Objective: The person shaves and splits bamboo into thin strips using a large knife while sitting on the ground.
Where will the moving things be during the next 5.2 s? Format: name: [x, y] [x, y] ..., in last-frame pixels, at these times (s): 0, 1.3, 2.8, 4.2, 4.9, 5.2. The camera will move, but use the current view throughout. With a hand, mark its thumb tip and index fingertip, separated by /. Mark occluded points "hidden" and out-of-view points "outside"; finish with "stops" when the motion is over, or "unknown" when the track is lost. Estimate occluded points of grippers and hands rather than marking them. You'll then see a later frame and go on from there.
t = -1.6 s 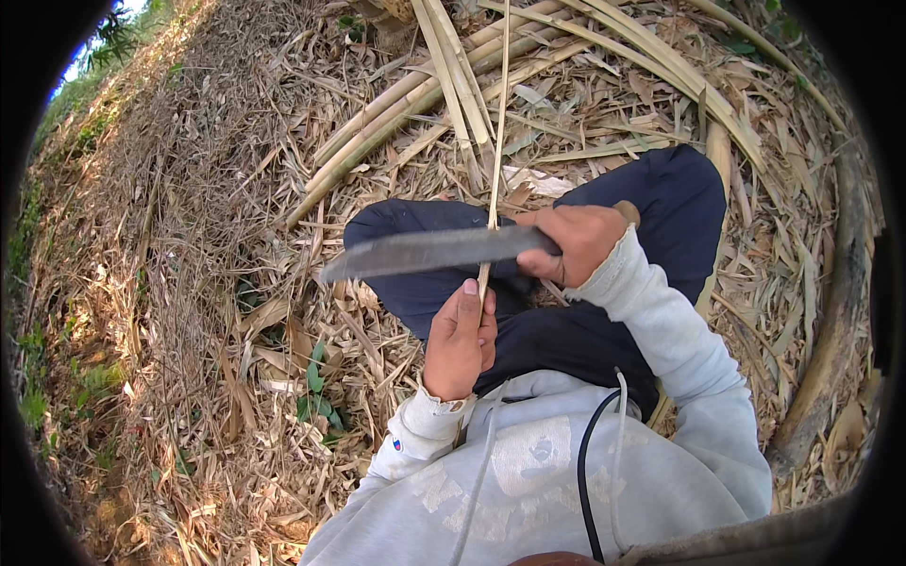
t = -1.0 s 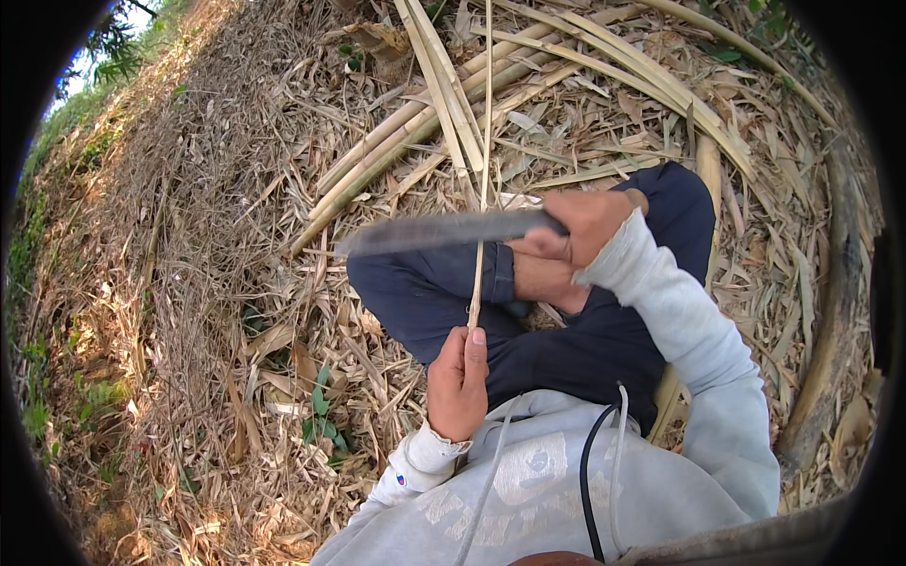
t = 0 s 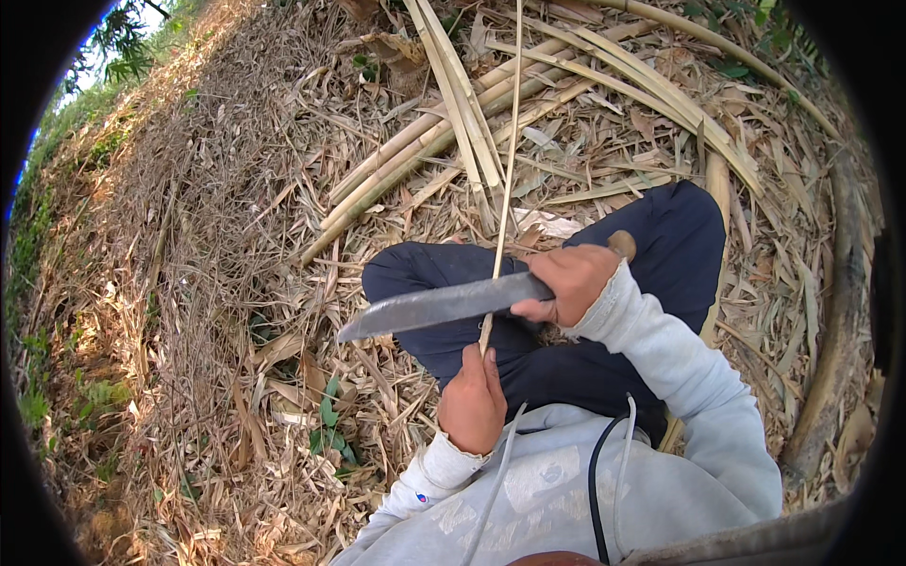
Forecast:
large steel knife with wooden handle: [486, 296] [526, 140] [470, 263] [543, 128] [584, 68] [586, 108]
long flat bamboo strip: [498, 262] [502, 286] [513, 228] [515, 297] [517, 284] [503, 269]
left hand: [490, 356]/[483, 364] [481, 405]/[470, 413] [497, 291]/[506, 321] [490, 381]/[495, 396] [486, 388]/[494, 417] [485, 330]/[501, 358]
right hand: [518, 295]/[554, 270] [570, 185]/[588, 193] [511, 306]/[532, 265] [582, 176]/[609, 184] [605, 105]/[632, 130] [622, 139]/[656, 171]

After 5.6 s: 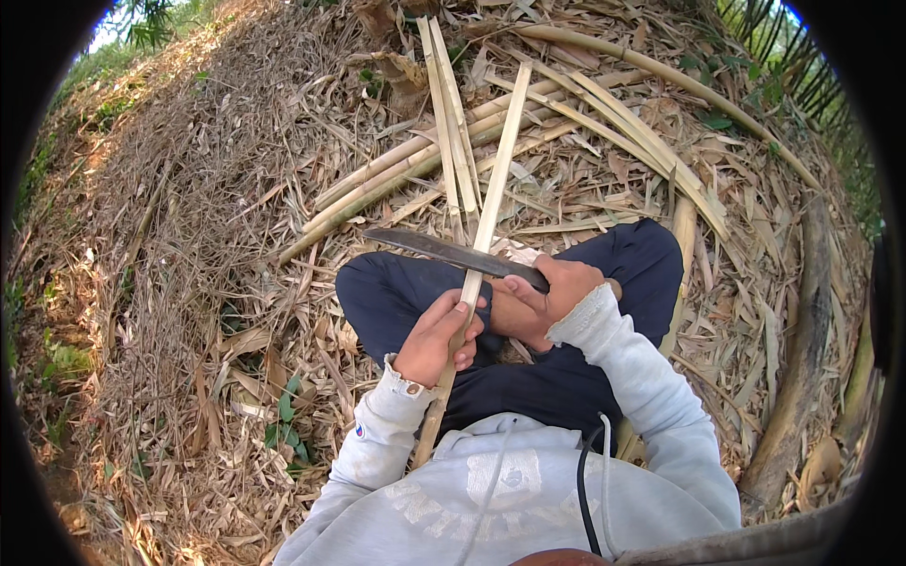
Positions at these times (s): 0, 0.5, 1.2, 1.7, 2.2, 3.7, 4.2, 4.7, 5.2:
large steel knife with wooden handle: [488, 263] [470, 322] [498, 229] [510, 203] [508, 196] [556, 150] [462, 202] [435, 318] [442, 319]
long flat bamboo strip: [476, 269] [490, 262] [488, 289] [490, 301] [476, 302] [480, 294] [468, 263] [475, 249] [479, 255]
left hand: [459, 294]/[479, 308] [474, 329]/[482, 326] [468, 356]/[477, 381] [463, 374]/[469, 395] [449, 393]/[454, 414] [452, 381]/[464, 394] [444, 352]/[459, 374] [447, 324]/[466, 344] [452, 327]/[466, 350]
right hand: [511, 283]/[548, 282] [492, 333]/[537, 295] [537, 254]/[572, 252] [538, 231]/[569, 230] [547, 206]/[580, 211] [517, 185]/[527, 188] [476, 253]/[492, 245] [460, 339]/[502, 316] [458, 341]/[514, 300]

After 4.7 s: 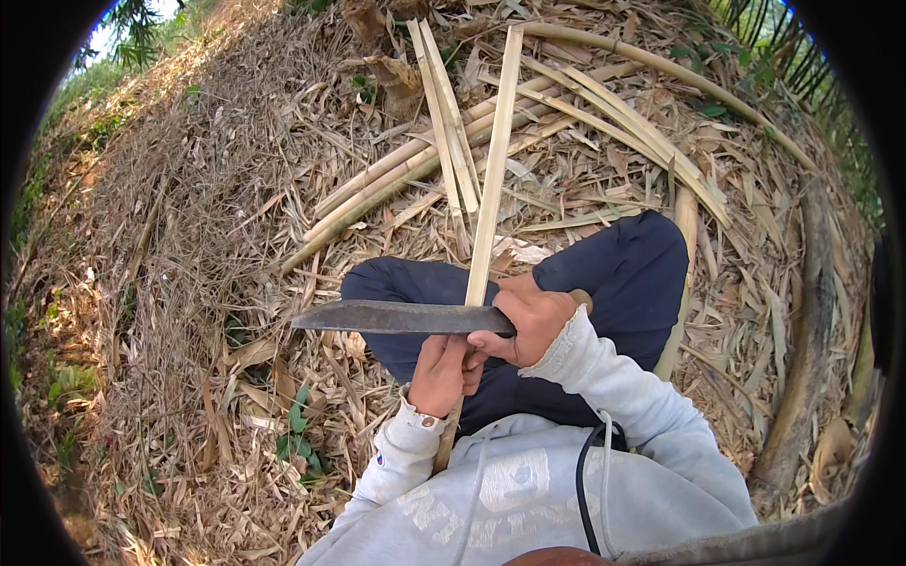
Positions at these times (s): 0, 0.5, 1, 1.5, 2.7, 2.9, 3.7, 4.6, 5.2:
large steel knife with wooden handle: [446, 320] [453, 321] [494, 269] [474, 283] [494, 249] [584, 143] [543, 215] [482, 225] [502, 188]
long flat bamboo strip: [483, 248] [487, 254] [473, 251] [485, 260] [474, 290] [488, 309] [250, 174] [236, 243] [269, 234]
left hand: [457, 325]/[477, 344] [463, 328]/[478, 350] [450, 309]/[474, 339] [466, 322]/[485, 352] [450, 363]/[469, 393] [442, 389]/[461, 419] [266, 211]/[291, 231] [195, 268]/[255, 238] [210, 313]/[134, 301]
right hand: [472, 339]/[512, 314] [470, 341]/[524, 298] [511, 293]/[559, 262] [502, 303]/[545, 266] [524, 263]/[562, 236] [578, 163]/[605, 188] [538, 263]/[544, 281] [482, 285]/[497, 258] [488, 257]/[504, 252]

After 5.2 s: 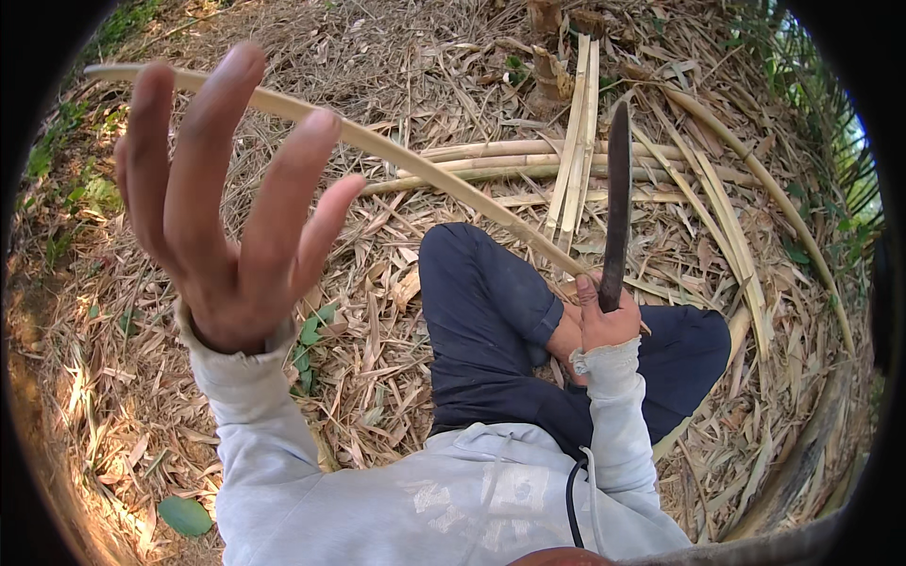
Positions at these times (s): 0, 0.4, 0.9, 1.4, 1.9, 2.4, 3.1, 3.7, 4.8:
large steel knife with wooden handle: [617, 226] [590, 188] [574, 267] [581, 256] [557, 301] [539, 292] [544, 304] [551, 293] [567, 260]
long flat bamboo strip: [389, 151] [484, 273] [538, 282] [560, 306] [573, 285] [573, 285] [576, 289] [579, 272] [588, 251]
left hand: [353, 186]/[296, 115] [356, 324]/[331, 304] [515, 338]/[511, 356] [533, 349]/[526, 371] [541, 339]/[536, 365] [538, 350]/[531, 369] [533, 354]/[525, 376] [521, 355]/[513, 384] [515, 354]/[508, 380]
right hand: [580, 278]/[589, 280] [585, 256]/[604, 251] [589, 306]/[606, 299] [576, 307]/[602, 313] [571, 322]/[608, 322] [573, 311]/[600, 312] [583, 311]/[616, 313] [589, 309]/[618, 310] [600, 294]/[630, 294]

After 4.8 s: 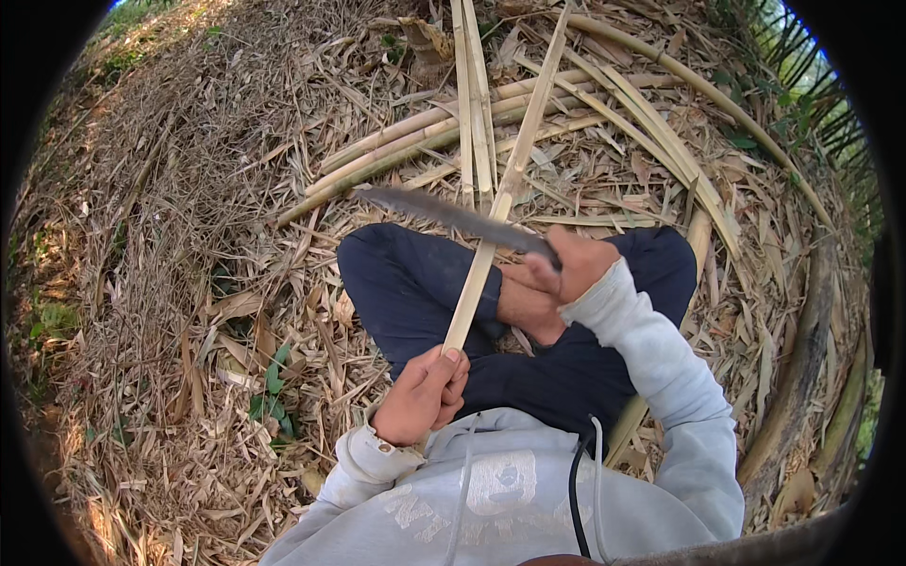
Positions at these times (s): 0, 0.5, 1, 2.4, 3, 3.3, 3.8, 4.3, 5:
large steel knife with wooden handle: [484, 226] [446, 317] [453, 317] [515, 200] [509, 198] [476, 256] [578, 219] [489, 258] [568, 239]
long flat bamboo strip: [500, 212] [479, 232] [485, 242] [500, 238] [493, 236] [499, 219] [437, 225] [285, 116] [237, 181]
left hand: [453, 347]/[455, 376] [451, 316]/[465, 329] [459, 322]/[463, 343] [465, 347]/[468, 366] [455, 359]/[461, 375] [458, 347]/[466, 363] [426, 275]/[439, 290] [284, 135]/[318, 138] [284, 199]/[320, 211]
right hand: [529, 253]/[567, 240] [472, 332]/[522, 302] [477, 333]/[525, 298] [539, 249]/[577, 240] [548, 229]/[578, 224] [509, 266]/[555, 253] [514, 274]/[535, 297] [446, 329]/[457, 306] [502, 297]/[525, 306]

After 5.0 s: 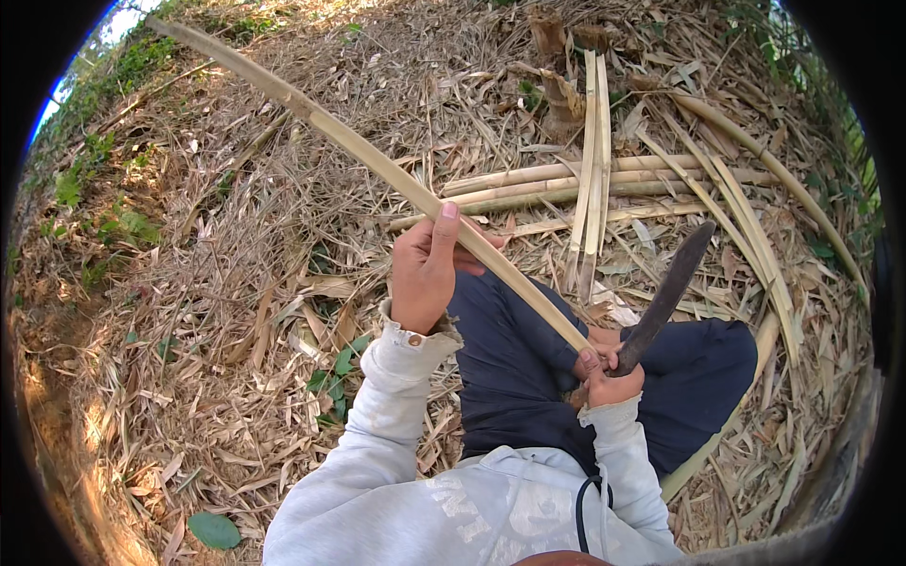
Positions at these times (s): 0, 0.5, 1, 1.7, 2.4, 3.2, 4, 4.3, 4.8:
large steel knife with wooden handle: [655, 314] [703, 302] [581, 310] [556, 346] [583, 315] [706, 232] [630, 263] [573, 320] [649, 223]
long flat bamboo strip: [396, 175] [426, 285] [536, 317] [593, 318] [598, 309] [604, 334] [574, 330] [586, 307] [551, 330]
left hand: [448, 206]/[470, 226] [419, 297]/[389, 285] [534, 329]/[536, 352] [565, 369]/[559, 386] [558, 373]/[549, 396] [542, 405]/[531, 427] [531, 383]/[521, 412] [535, 373]/[533, 402] [492, 410]/[482, 436]
right hand: [587, 350]/[604, 365] [639, 331]/[656, 341] [597, 356]/[615, 360] [578, 361]/[607, 348] [605, 335]/[637, 334] [691, 283]/[696, 299] [634, 304]/[660, 312] [604, 333]/[631, 329] [649, 261]/[663, 274]

